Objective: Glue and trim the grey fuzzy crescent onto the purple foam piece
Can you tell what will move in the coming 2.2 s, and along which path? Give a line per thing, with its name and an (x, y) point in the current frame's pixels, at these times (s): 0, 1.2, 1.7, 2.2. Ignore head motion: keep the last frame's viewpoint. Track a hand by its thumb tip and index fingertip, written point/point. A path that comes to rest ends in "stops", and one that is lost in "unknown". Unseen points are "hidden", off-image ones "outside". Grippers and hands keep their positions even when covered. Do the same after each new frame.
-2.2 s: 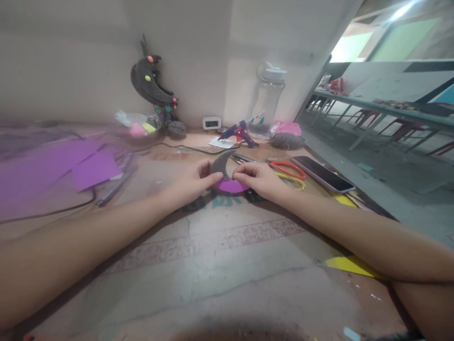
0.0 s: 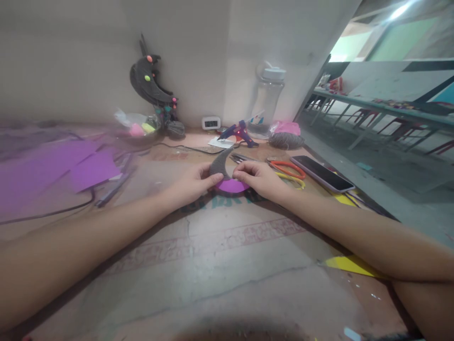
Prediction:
grey fuzzy crescent with purple foam piece: (226, 178) (217, 170) (219, 181) (224, 169)
left hand: (226, 176)/(224, 180) (213, 172)/(218, 167) (219, 178)/(215, 174) (226, 179)/(224, 168)
right hand: (233, 174)/(235, 179) (237, 172)/(236, 172) (241, 162)/(232, 172) (233, 170)/(240, 180)

